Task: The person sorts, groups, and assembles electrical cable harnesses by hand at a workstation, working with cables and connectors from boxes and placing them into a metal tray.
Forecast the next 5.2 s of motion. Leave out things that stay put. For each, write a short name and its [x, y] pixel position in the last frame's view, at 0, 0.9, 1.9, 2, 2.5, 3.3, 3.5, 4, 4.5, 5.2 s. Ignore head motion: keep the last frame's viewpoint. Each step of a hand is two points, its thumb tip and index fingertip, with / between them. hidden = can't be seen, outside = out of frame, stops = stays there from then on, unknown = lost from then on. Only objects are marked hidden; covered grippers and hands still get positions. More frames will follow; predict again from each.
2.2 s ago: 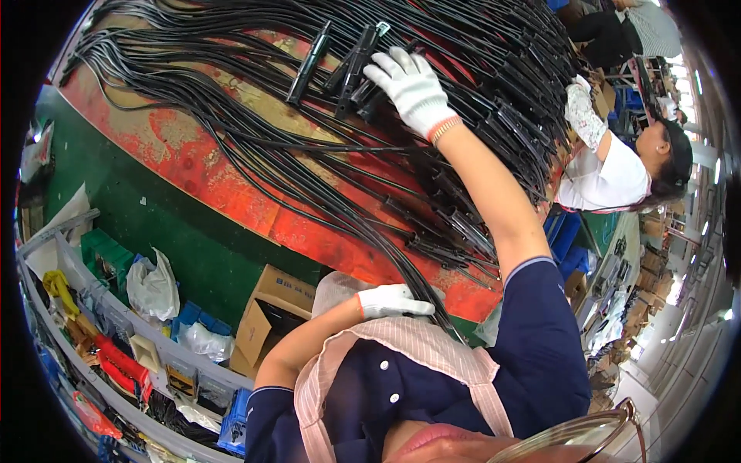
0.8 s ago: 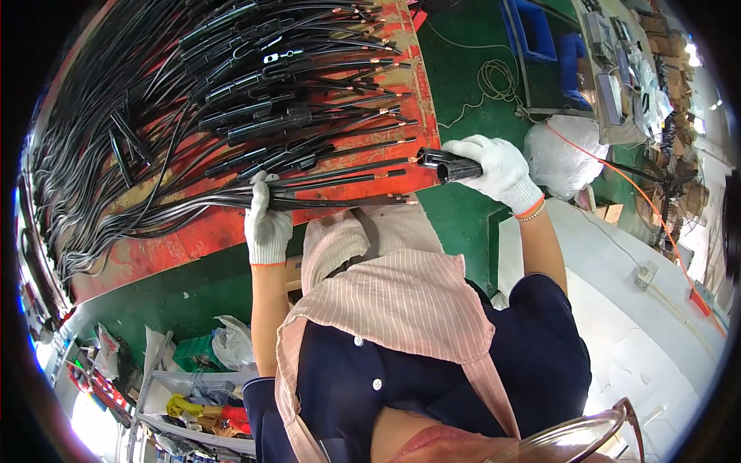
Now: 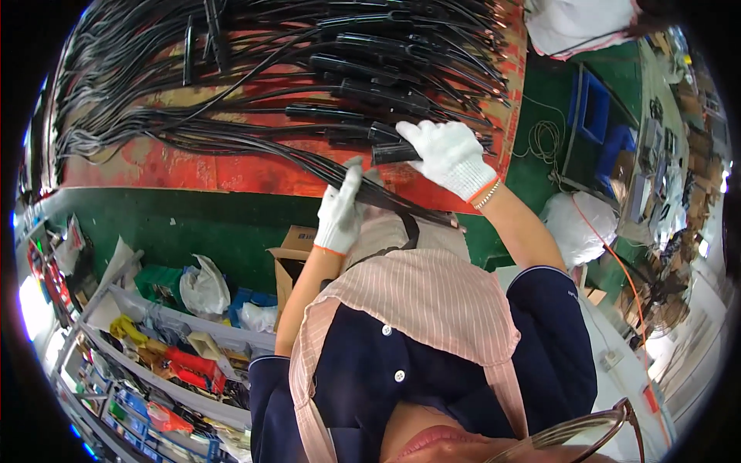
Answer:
bundle of black cables: [272, 148] [285, 144] [272, 137] [273, 139] [248, 133] [262, 140] [264, 139] [260, 145] [254, 137] [285, 136]
black plastic sleeve: [391, 134] [366, 142] [366, 142] [366, 142] hidden hidden hidden hidden hidden hidden
black plastic sleeve: [403, 153] [510, 197] [446, 214] [422, 212] [336, 111] hidden hidden hidden hidden hidden
black plastic sleeve: [217, 35] [217, 35] [217, 35] [217, 35] [217, 35] [237, 31] [205, 10] [206, 14] [253, 4] [522, 187]
black plastic sleeve: [208, 37] [208, 37] [208, 37] [208, 37] [208, 37] [208, 37] [208, 37] [196, 42] [243, 14] [533, 200]
left hand: [353, 166]/[361, 159] [337, 158]/[343, 145] [357, 174]/[362, 161] [363, 178]/[371, 166] [360, 176]/[374, 166] [384, 189]/[402, 178] [385, 187]/[403, 174] [384, 184]/[403, 179] [381, 190]/[396, 164] [319, 146]/[329, 133]
right hand: [403, 164]/[401, 130] [511, 213]/[515, 185] [438, 210]/[426, 209] [413, 208]/[405, 198] [339, 128]/[334, 100] [211, 23]/[223, 13] [194, 18]/outside [212, 19]/[202, 16] [257, 35]/[247, 8] [529, 203]/[533, 185]

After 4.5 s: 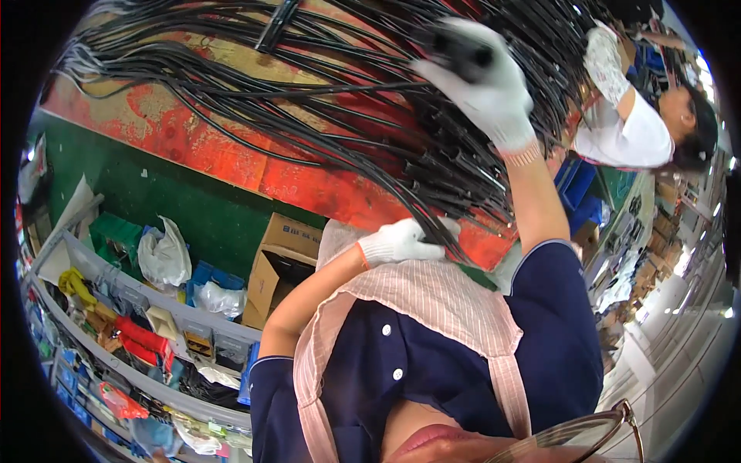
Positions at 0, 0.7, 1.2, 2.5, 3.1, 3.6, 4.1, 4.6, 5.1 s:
bundle of black cables: [318, 145] [461, 226] [464, 222] [419, 192] [477, 225] [422, 212] [342, 156] [295, 150] [390, 163]
black plastic sleeve: [475, 58] [530, 267] [523, 258] hidden hidden hidden hidden hidden hidden
black plastic sleeve: [445, 46] [526, 271] [519, 259] [531, 190] [541, 265] [478, 253] [422, 167] hidden hidden
black plastic sleeve: [279, 21] [279, 21] [279, 21] [279, 21] [279, 21] [279, 21] [279, 21] [285, 12] [555, 157]
left hand: [446, 254]/[458, 231] [415, 204]/[422, 190] [420, 198]/[425, 183] [443, 210]/[447, 196] [423, 200]/[432, 185] [440, 224]/[445, 212] [416, 229]/[418, 217] [436, 230]/[438, 221] [455, 222]/[462, 217]
right hand: [426, 70]/[437, 32] [526, 275]/[534, 263] [519, 267]/[527, 254] [524, 205]/[541, 178] [536, 276]/[548, 259] [476, 272]/[483, 242] [424, 193]/[431, 163] [295, 29]/[275, 19] [523, 163]/[547, 140]

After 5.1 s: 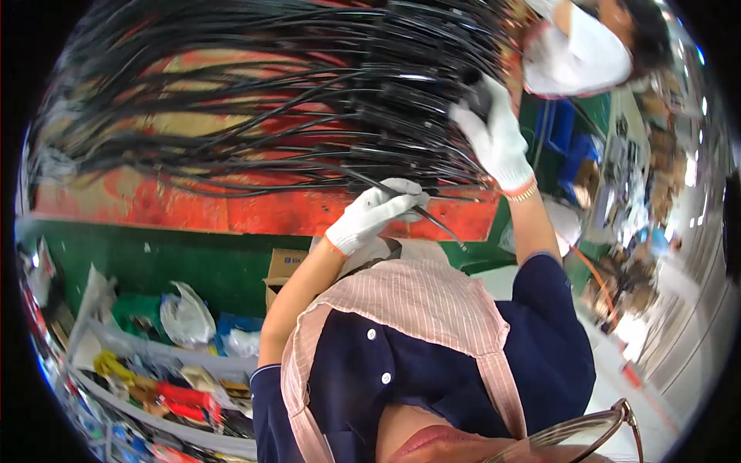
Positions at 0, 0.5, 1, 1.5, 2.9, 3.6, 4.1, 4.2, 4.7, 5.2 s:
bundle of black cables: [313, 169] [347, 163] [342, 156] [315, 148] [254, 174] stops
black plastic sleeve: [475, 95] [538, 237] [531, 219] [476, 191] hidden hidden hidden hidden hidden hidden
left hand: [408, 201]/[418, 194] [406, 168]/[422, 164] [397, 164]/[413, 160] [414, 193]/[420, 180] [399, 192]/[393, 173] [436, 226]/[429, 215] [499, 77]/[506, 60] [486, 61]/[484, 47] [464, 79]/[464, 63] [467, 71]/[463, 59]
right hand: [446, 116]/[463, 83] [526, 245]/[535, 229] [512, 226]/[517, 206] [449, 201]/[451, 178] [517, 209]/[529, 191] [509, 61]/[512, 47] [507, 94]/[495, 94] [510, 96]/[498, 96] [513, 65]/[496, 64] [504, 77]/[496, 74]

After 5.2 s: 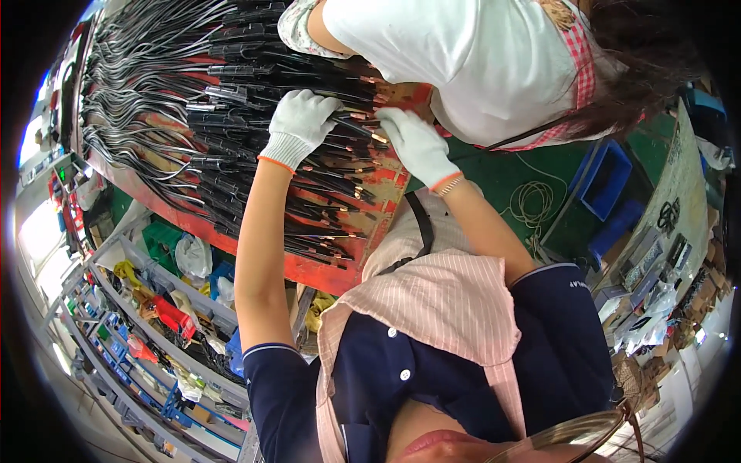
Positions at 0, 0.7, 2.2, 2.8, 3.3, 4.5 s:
left hand: [335, 123]/[336, 106] [341, 128]/[339, 102] [327, 143]/[333, 126] [334, 144]/[331, 133] [315, 154]/[310, 147] [314, 165]/[325, 151]
right hand: [387, 128]/[391, 120] [380, 144]/[389, 147] [349, 151]/[357, 134] [362, 180]/[364, 186] [374, 154]/[380, 141] [384, 155]/[387, 165]

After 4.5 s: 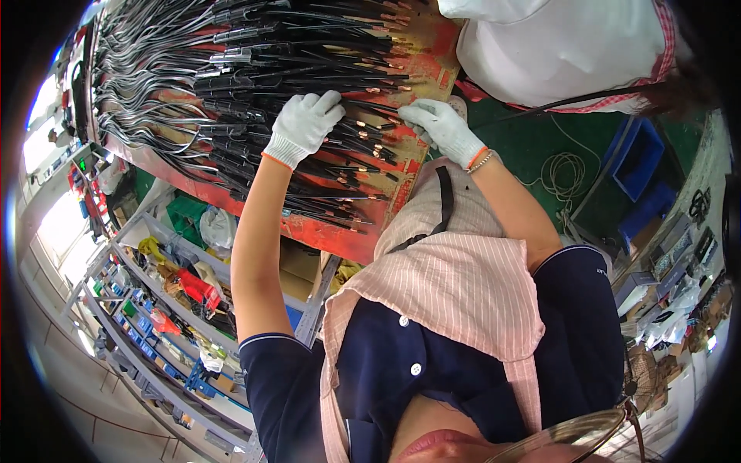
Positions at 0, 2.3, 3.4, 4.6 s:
left hand: [330, 127]/[340, 111] [351, 128]/[347, 128] [352, 136]/[347, 126] [317, 141]/[316, 126]
right hand: [403, 112]/[407, 124] [403, 139]/[392, 144] [388, 131]/[385, 143] [335, 153]/[343, 136]

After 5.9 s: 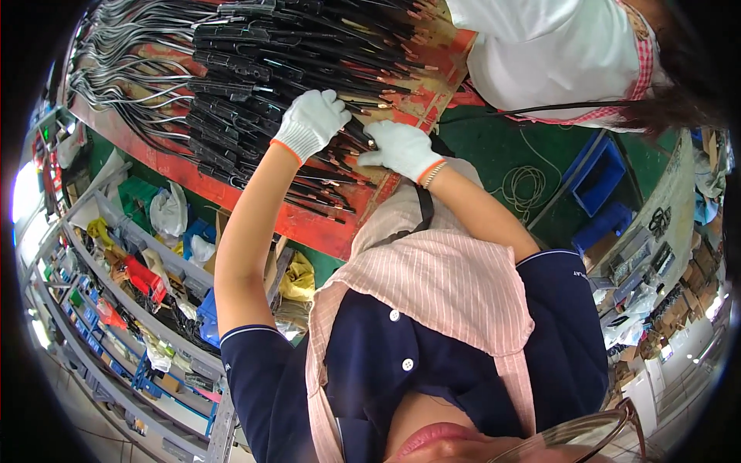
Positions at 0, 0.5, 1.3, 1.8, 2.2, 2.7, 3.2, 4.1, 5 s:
handful of small black caps: hidden [389, 151] [381, 167] [427, 179] [465, 191] [433, 163] [420, 151] hidden hidden
left hand: [333, 129]/[338, 118] [335, 129]/[339, 117] [334, 131]/[335, 116] [342, 125]/[337, 111] [336, 127]/[341, 113] [338, 125]/[347, 115] [336, 124]/[340, 119] [327, 129]/[336, 114] [267, 142]/[258, 116]
right hand: [365, 155]/[376, 137] [372, 127]/[370, 143] [354, 143]/[359, 143] [408, 155]/[400, 166] [461, 164]/[454, 184] [433, 139]/[411, 148] [413, 123]/[398, 136] [368, 160]/[374, 165] [588, 218]/[570, 205]

